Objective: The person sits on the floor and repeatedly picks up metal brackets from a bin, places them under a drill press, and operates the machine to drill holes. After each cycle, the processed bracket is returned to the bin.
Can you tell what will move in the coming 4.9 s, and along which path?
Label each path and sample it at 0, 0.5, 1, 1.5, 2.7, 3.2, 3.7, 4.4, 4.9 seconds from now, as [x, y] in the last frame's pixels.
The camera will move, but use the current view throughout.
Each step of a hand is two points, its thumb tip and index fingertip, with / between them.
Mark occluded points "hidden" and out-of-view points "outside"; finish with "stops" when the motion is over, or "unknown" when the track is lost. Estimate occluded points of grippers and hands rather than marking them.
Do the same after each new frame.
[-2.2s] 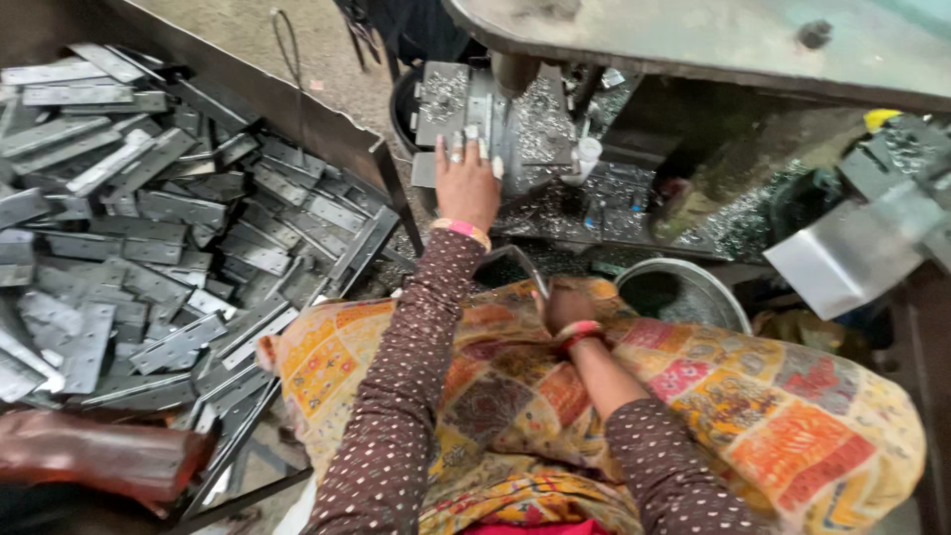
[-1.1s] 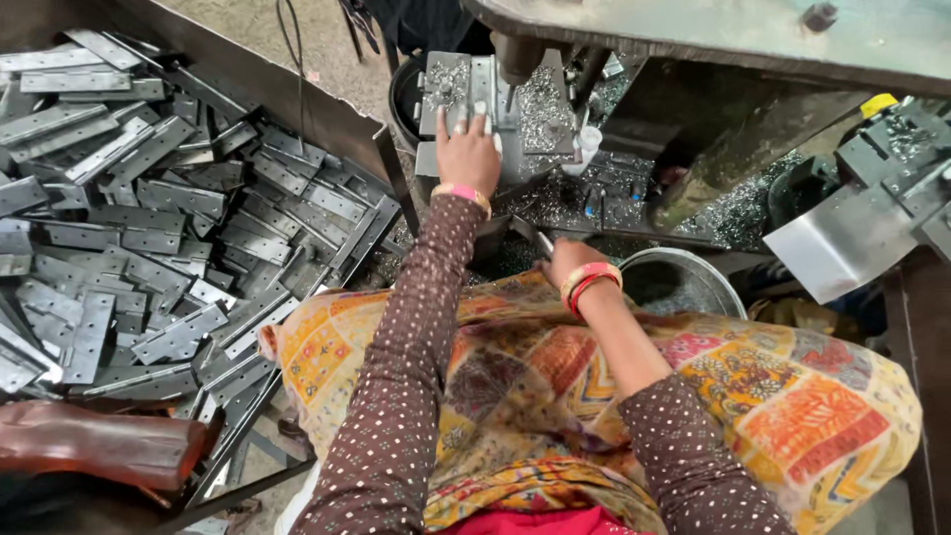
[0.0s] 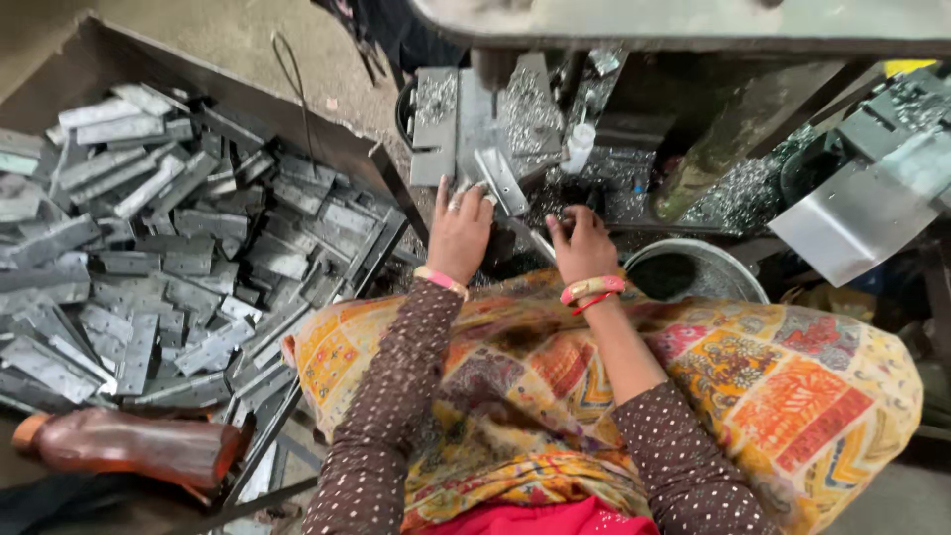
bent metal drill press lever: [530, 236] [530, 238] [535, 233] [531, 246] [531, 257] [533, 234] [542, 244] [525, 215] [529, 215]
steel hinge bracket: [501, 180] [461, 132] [480, 133] [479, 123] [481, 101] [483, 88] [468, 88] [479, 75] [479, 75]
steel hinge bracket: [214, 348] [214, 348] [214, 348] [214, 348] [214, 348] [214, 348] [204, 342] [190, 335] [188, 333]
left hand: [486, 205]/[484, 199] [466, 168]/[454, 161] [489, 175]/[477, 165] [484, 175]/[476, 169] [485, 149]/[483, 150] [481, 134]/[478, 140] [466, 143]/[462, 134] [215, 331]/[213, 314] [215, 336]/[215, 322]
right hand: [552, 217]/[573, 212] [550, 215]/[569, 212] [538, 232]/[563, 237] [538, 272]/[561, 272] [536, 279]/[558, 281] [543, 262]/[563, 257] [532, 276]/[563, 280] [547, 235]/[570, 216] [546, 235]/[570, 214]

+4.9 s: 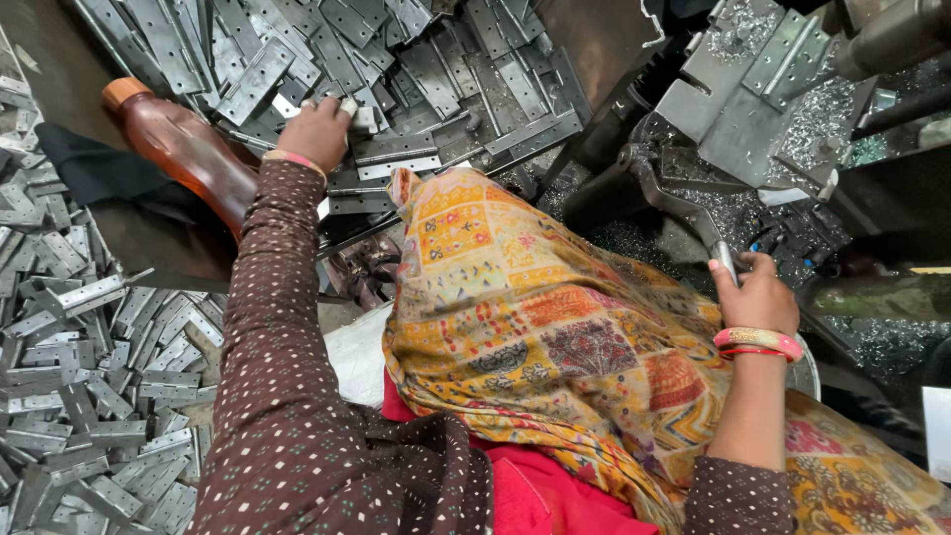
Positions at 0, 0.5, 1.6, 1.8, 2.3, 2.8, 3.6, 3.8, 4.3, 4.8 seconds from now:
bent metal drill press lever: [709, 233] [712, 248] [668, 267] [667, 263] [681, 273] [681, 267] [688, 260] [683, 265] [694, 252] [709, 262]
steel hinge bracket: [330, 114] [398, 102] [779, 134] [784, 130] [778, 124] [788, 121] [795, 98] [801, 88] [801, 93] [783, 166]
left hand: [335, 131]/[342, 116] [366, 114]/[372, 102] [723, 174]/[716, 149] [717, 177]/[708, 156] [719, 170]/[709, 156] [730, 166]/[736, 131] [733, 151]/[723, 144] [742, 133]/[725, 133] [741, 149]/[720, 146] [738, 175]/[744, 162]
right hand: [715, 265]/[748, 261] [706, 273]/[741, 271] [665, 299]/[674, 309] [659, 297]/[672, 302] [675, 301]/[686, 315] [672, 291]/[685, 302] [677, 289]/[695, 298] [675, 298]/[681, 311] [705, 272]/[724, 287] [758, 260]/[768, 266]

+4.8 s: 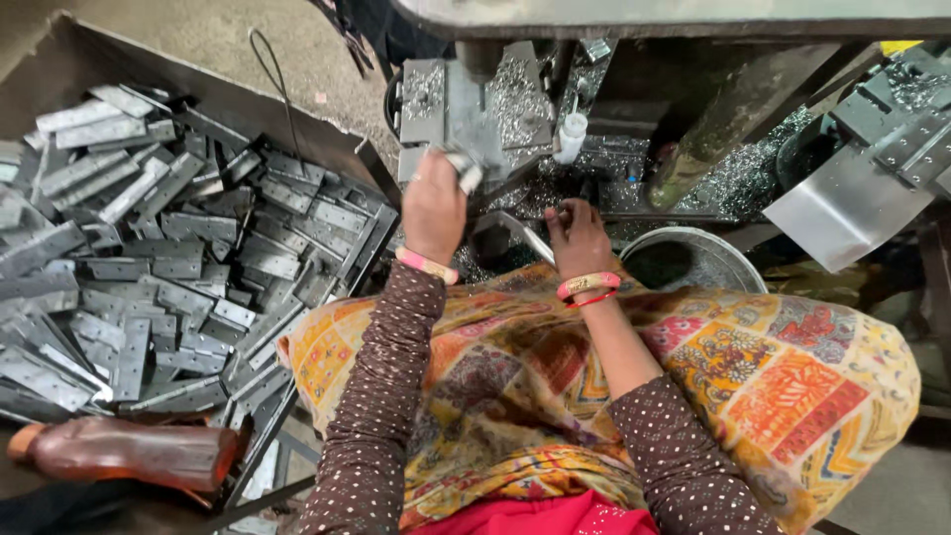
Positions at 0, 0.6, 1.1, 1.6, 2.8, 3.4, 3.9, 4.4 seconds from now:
bent metal drill press lever: [523, 233] [526, 230] [529, 245] [531, 230] [528, 240] [523, 243] [522, 215] [523, 210]
steel hinge bracket: [455, 160] [444, 135] [473, 124] [482, 120] [472, 91] [448, 79] [475, 72] [475, 72]
left hand: [462, 175]/[457, 165] [459, 186]/[441, 176] [482, 169]/[470, 162] [480, 155]/[474, 155] [480, 148]/[474, 146] [467, 134]/[461, 132] [216, 264]/[208, 259] [207, 281]/[205, 280]
right hand: [549, 209]/[566, 205] [547, 211]/[564, 207] [542, 268]/[556, 264] [540, 260]/[561, 252] [535, 266]/[554, 268] [534, 269]/[535, 249] [542, 250]/[572, 236] [543, 247]/[572, 239]

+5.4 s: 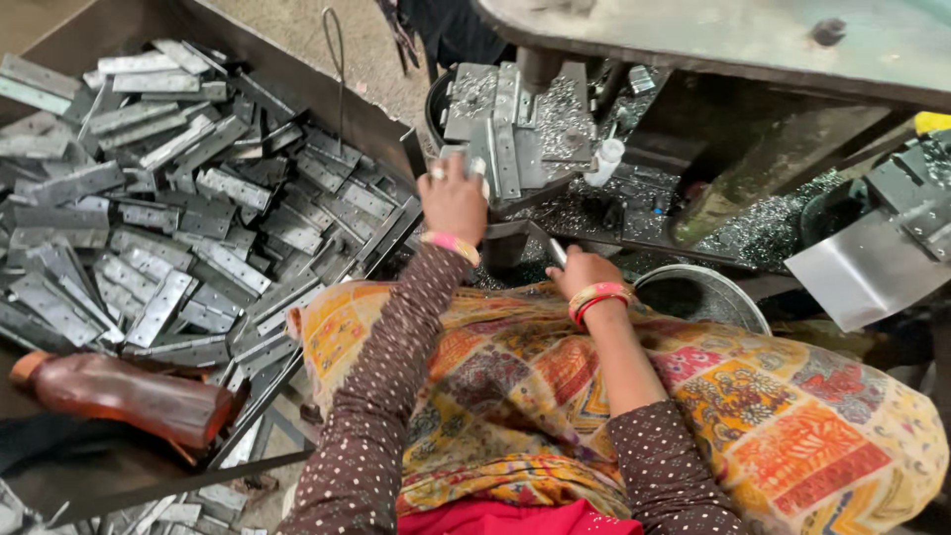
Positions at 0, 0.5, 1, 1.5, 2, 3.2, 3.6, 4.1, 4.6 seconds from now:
bent metal drill press lever: [544, 239] [550, 249] [540, 254] [540, 260] [546, 243] [530, 273] [539, 242] [546, 252] [539, 246]
steel hinge bracket: [495, 158] [514, 158] [503, 128] [505, 122] [514, 113] [500, 94] [507, 95] [511, 94] [503, 89]
left hand: [473, 190]/[473, 179] [527, 200]/[511, 191] [505, 182]/[493, 174] [510, 159]/[501, 157] [513, 167]/[508, 169] [499, 134]/[493, 113] [502, 137]/[495, 136] [505, 141]/[497, 145] [500, 147]/[498, 149]
right hand: [550, 269]/[574, 265] [549, 271]/[571, 265] [545, 288]/[563, 292] [547, 286]/[562, 292] [550, 273]/[570, 271] [538, 290]/[553, 293] [542, 273]/[568, 264] [550, 279]/[570, 279] [545, 278]/[569, 274]

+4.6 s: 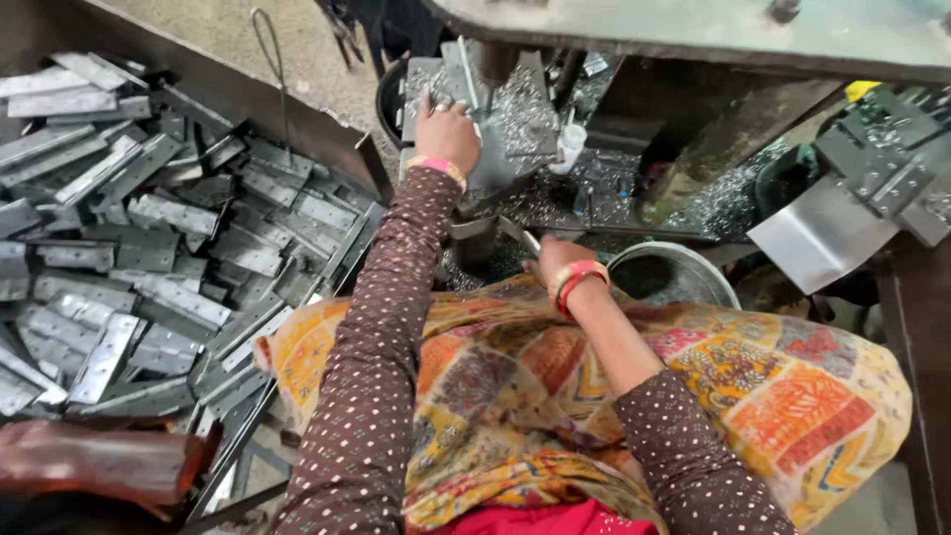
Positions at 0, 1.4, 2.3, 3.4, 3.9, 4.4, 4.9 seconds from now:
bent metal drill press lever: [519, 235] [526, 235] [528, 231] [525, 240] [526, 256] [522, 230] [525, 233]
steel hinge bracket: [465, 76] [476, 99] [445, 124] [482, 115] [482, 118] [476, 90] [480, 84]
left hand: [468, 136]/[465, 138] [473, 161]/[467, 171] [464, 165]/[455, 152] [480, 168]/[468, 162] [482, 158]/[473, 152] [488, 143]/[481, 147] [481, 146]/[475, 150]
right hand: [528, 266]/[551, 259] [533, 247]/[559, 240] [546, 211]/[561, 211] [533, 264]/[550, 265] [533, 278]/[548, 280] [533, 263]/[552, 262] [530, 262]/[551, 262]

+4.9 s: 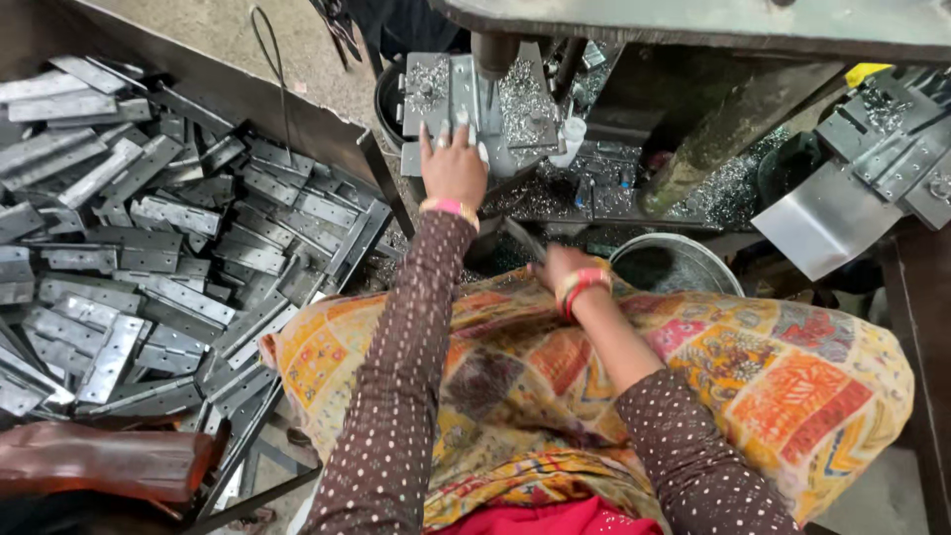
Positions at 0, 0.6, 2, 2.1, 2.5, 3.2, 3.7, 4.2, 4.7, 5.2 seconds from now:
bent metal drill press lever: [523, 239] [530, 249] [525, 234] [522, 239] [530, 238] [521, 255] [525, 247] [524, 240] [522, 253] [522, 263]
steel hinge bracket: [193, 300] [193, 300] [268, 172] [349, 175] [486, 165] [475, 137] [473, 125] [473, 116] [471, 112] [473, 106]
left hand: [477, 154]/[471, 158] [469, 152]/[462, 148] [293, 221]/[270, 189] [354, 195]/[345, 179] [511, 207]/[462, 168] [476, 187]/[470, 185] [478, 166]/[471, 164] [478, 165]/[469, 166] [480, 163]/[471, 159] [486, 154]/[480, 166]
right hand: [529, 269]/[551, 267] [526, 282]/[550, 287] [530, 258]/[557, 249] [526, 260]/[551, 249] [529, 258]/[552, 252] [530, 279]/[546, 277] [531, 276]/[553, 266] [532, 268]/[552, 267] [531, 277]/[549, 276] [536, 287]/[551, 288]

